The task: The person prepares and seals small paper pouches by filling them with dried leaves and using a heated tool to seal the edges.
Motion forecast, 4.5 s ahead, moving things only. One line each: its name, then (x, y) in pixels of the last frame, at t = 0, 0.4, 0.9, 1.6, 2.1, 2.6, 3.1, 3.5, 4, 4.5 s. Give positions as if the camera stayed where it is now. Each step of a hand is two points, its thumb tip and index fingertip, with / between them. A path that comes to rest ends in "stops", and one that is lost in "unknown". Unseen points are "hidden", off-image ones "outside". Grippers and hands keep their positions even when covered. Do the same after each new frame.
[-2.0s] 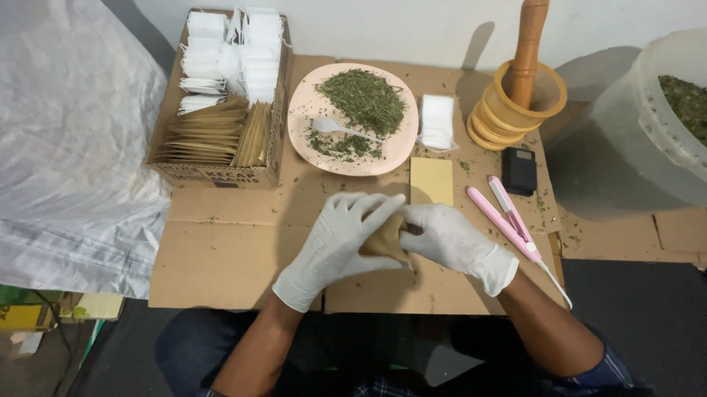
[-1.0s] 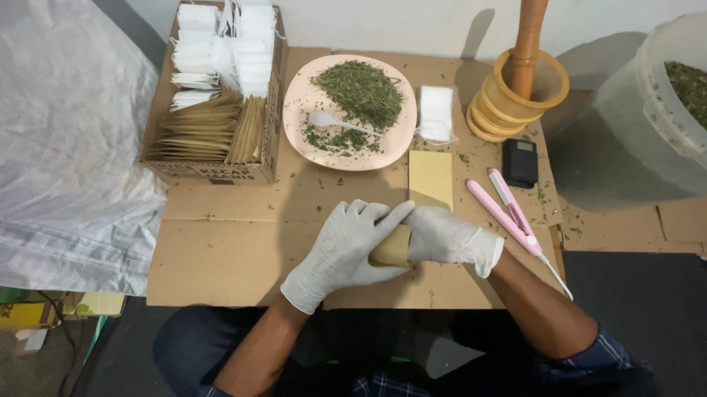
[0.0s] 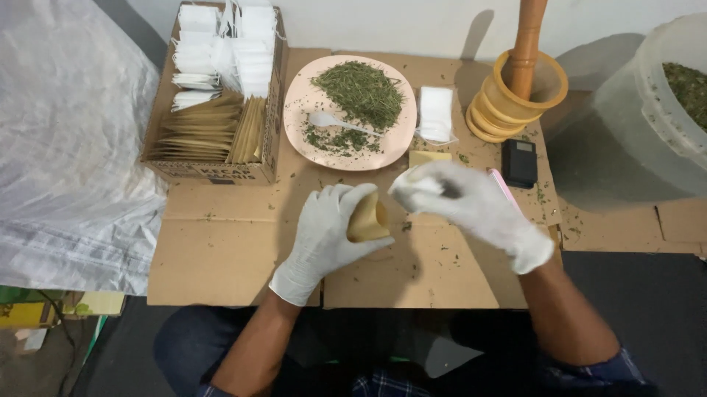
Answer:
brown paper pouch: (366, 219) (369, 220) (370, 218) (362, 210) (359, 207) (356, 207) (356, 209) (357, 210) (360, 198) (367, 203)
filled white tea bag: (415, 192) (416, 207) (403, 199) (389, 191) (381, 192) (372, 190) (366, 198) hidden hidden hidden
left hand: (386, 243)/(374, 185) (394, 245)/(376, 183) (398, 248)/(374, 179) (389, 233)/(357, 165) (387, 224)/(349, 166) (375, 216)/(348, 166) (372, 214)/(354, 173) (361, 214)/(359, 179) (372, 215)/(333, 163) (333, 182)/(358, 205)
right hand: (403, 200)/(400, 179) (423, 197)/(419, 179) (398, 187)/(399, 162) (385, 201)/(381, 175) (382, 194)/(377, 167) (369, 197)/(367, 185) (376, 207)/(362, 197) (346, 226)/(343, 206) (378, 210)/(383, 214) (377, 222)/(355, 199)

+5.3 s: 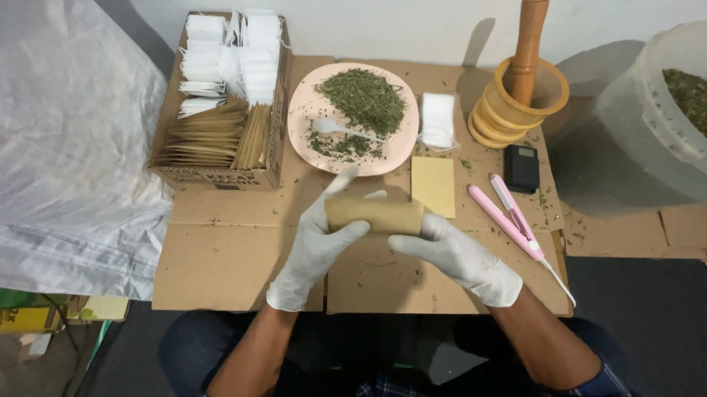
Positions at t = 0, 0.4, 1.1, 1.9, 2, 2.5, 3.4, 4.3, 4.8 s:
brown paper pouch: (374, 215) (379, 215) (375, 209) (379, 209) (384, 223) (381, 242) (371, 231) (371, 249) (380, 249)
left hand: (372, 224)/(361, 169) (383, 225)/(393, 209) (375, 209)/(386, 198) (365, 214)/(371, 196) (361, 218)/(368, 202) (370, 208)/(377, 206) (354, 198)/(361, 196) (370, 217)/(375, 211) (374, 221)/(380, 217)
right hand: (388, 236)/(364, 209) (391, 232)/(371, 212) (378, 222)/(364, 198) (396, 201)/(400, 206) (397, 212)/(398, 212) (395, 220)/(399, 216) (375, 239)/(379, 248) (385, 222)/(384, 219) (393, 227)/(391, 207)

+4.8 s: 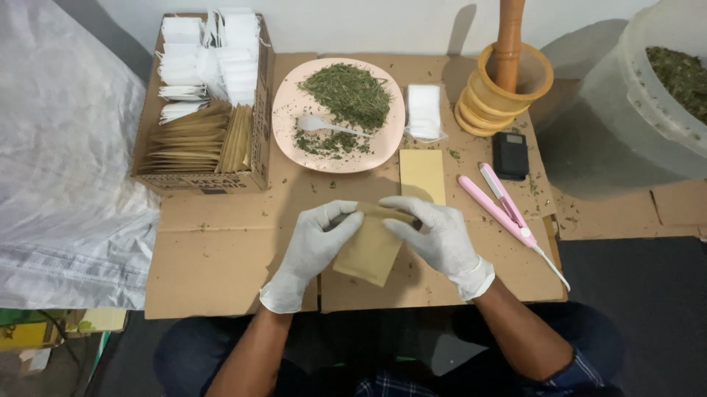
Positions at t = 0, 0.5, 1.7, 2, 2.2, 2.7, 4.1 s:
brown paper pouch: (370, 245) (366, 245) (373, 208) (379, 220) (377, 221) (385, 226) (378, 239)
pink heat sealing iron: (497, 206) (497, 206) (492, 195) (437, 208) (423, 206) (421, 209) (399, 227)
left hand: (362, 216)/(368, 212) (360, 211)/(366, 207) (346, 204)/(362, 201) (357, 212)/(373, 207) (351, 213)/(362, 207) (357, 220)/(371, 214) (383, 243)/(383, 202)
right hand: (382, 222)/(379, 202) (381, 218)/(376, 208) (480, 214)/(494, 183) (421, 231)/(430, 178) (413, 233)/(421, 183) (412, 224)/(414, 195) (394, 240)/(394, 217)

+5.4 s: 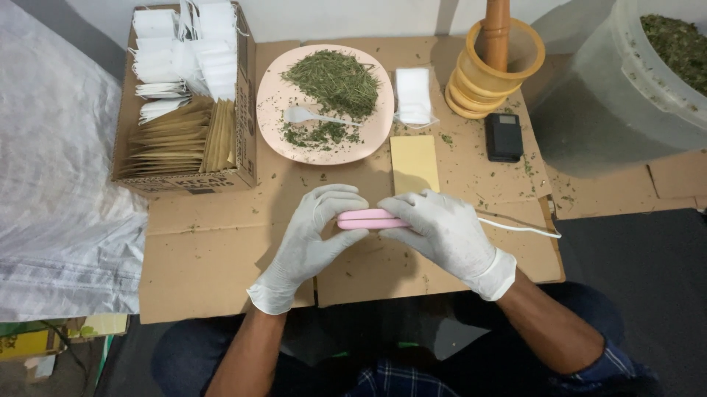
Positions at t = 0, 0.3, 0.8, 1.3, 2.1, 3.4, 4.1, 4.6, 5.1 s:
brown paper pouch: (367, 235) (367, 240) (365, 239) (365, 240) (369, 227) (373, 215) (369, 204) (379, 203) (381, 205)
pink heat sealing iron: (386, 219) (385, 223) (379, 223) (379, 223) (387, 207) (401, 186) (405, 188) (412, 177) (412, 176)
left hand: (370, 231)/(366, 207) (370, 235)/(365, 212) (368, 233)/(368, 209) (368, 233)/(368, 210) (358, 224)/(354, 184) (350, 205)/(371, 192) (337, 197)/(354, 182) (356, 201)/(371, 187) (381, 225)/(376, 188)
right hand: (385, 229)/(384, 211) (382, 232)/(381, 214) (375, 230)/(379, 217) (375, 232)/(381, 217) (388, 218)/(388, 199) (402, 192)/(397, 172) (398, 199)/(397, 175) (405, 191)/(405, 168) (411, 185)/(409, 165)

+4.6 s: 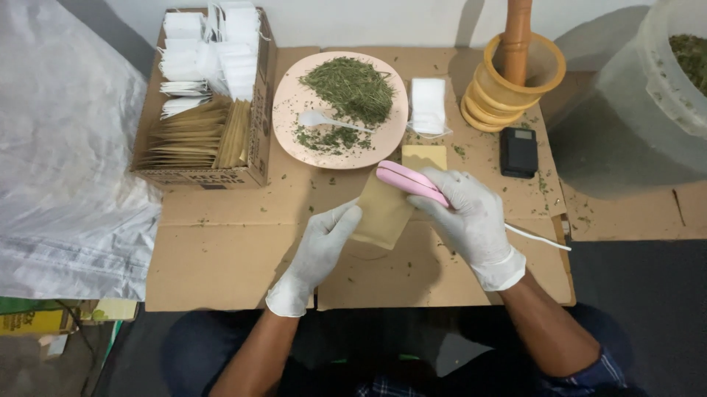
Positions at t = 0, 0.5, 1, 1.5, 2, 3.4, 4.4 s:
pink heat sealing iron: (419, 186) (419, 186) (424, 184) (430, 188) (428, 201) (425, 192) (412, 197)
left hand: (360, 207)/(377, 194) (384, 233)/(382, 195) (385, 233)/(380, 190) (378, 229)/(373, 187) (364, 230)/(361, 185) (359, 211)/(377, 198) (363, 207)/(376, 192)
right hand: (411, 200)/(412, 178) (417, 195)/(416, 175) (416, 194)/(416, 176) (420, 200)/(416, 182) (429, 212)/(416, 200) (422, 207)/(425, 181) (409, 209)/(410, 189)

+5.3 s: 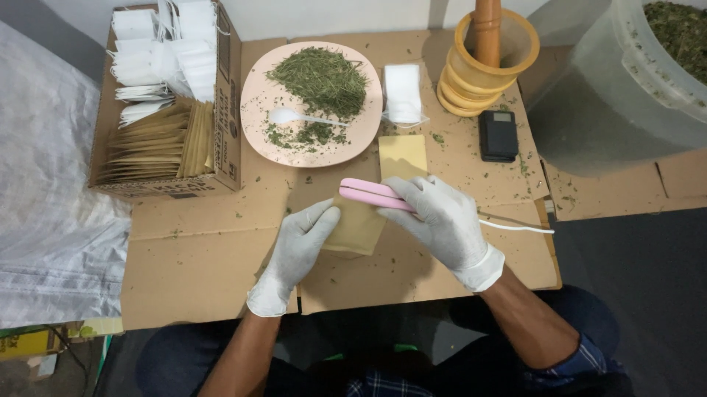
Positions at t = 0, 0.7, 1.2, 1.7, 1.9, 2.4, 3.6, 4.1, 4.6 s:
brown paper pouch: (357, 224) (356, 222) (337, 200) (330, 196) (328, 195) (325, 187) (315, 210) (140, 120) hidden
pink heat sealing iron: (386, 195) (386, 193) (456, 157) (468, 179) (466, 178) (467, 190) stops
left hand: (335, 211)/(345, 200) (335, 206)/(347, 194) (317, 191)/(330, 182) (309, 185)/(328, 176) (306, 186)/(328, 177) (297, 190)/(324, 180) (298, 217)/(308, 204) (130, 135)/(129, 124) (189, 154)/(169, 184)
right hand: (387, 208)/(384, 188) (386, 208)/(384, 176) (442, 179)/(464, 125) (456, 194)/(483, 159) (456, 194)/(479, 159) (379, 209)/(378, 190) (329, 214)/(329, 208) (367, 194)/(366, 176) (387, 194)/(370, 186)

